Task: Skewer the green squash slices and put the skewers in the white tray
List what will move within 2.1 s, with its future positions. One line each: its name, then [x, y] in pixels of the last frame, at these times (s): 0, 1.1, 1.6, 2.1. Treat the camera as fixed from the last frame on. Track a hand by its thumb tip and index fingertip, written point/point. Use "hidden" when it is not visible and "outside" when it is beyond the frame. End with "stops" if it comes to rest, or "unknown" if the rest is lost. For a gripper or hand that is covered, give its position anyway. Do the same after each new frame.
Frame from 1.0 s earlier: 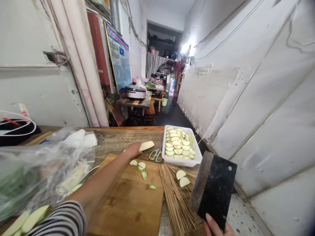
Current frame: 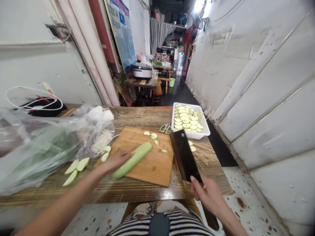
dark steel cleaver: [185, 156] [156, 145] stops
left hand: [135, 152]/[132, 159] [146, 148]/[149, 149] [147, 148]/[149, 150] unknown
right hand: [190, 176]/[192, 188] [170, 157]/[168, 153] [168, 157]/[166, 154] [168, 159]/[165, 154]

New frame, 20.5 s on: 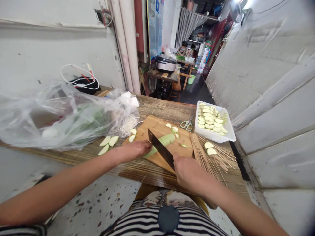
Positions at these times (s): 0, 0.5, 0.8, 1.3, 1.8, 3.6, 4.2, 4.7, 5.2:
dark steel cleaver: [161, 149] [159, 150] [159, 151] [159, 151] hidden [156, 152] [154, 155] [155, 155] [154, 158]

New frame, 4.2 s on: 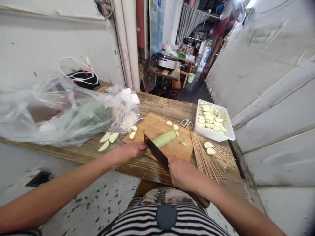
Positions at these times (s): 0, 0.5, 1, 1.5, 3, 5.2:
dark steel cleaver: [157, 152] [157, 152] [156, 155] [155, 155] [156, 111] [168, 115]
left hand: [145, 153]/[148, 156] [143, 154]/[145, 157] [143, 153]/[145, 155] [142, 154]/[145, 155] [139, 156]/[140, 159] unknown
right hand: [174, 173]/[170, 168] [175, 172]/[172, 169] [172, 171]/[170, 168] [170, 172]/[169, 171] [169, 119]/[169, 115] [217, 161]/[217, 163]

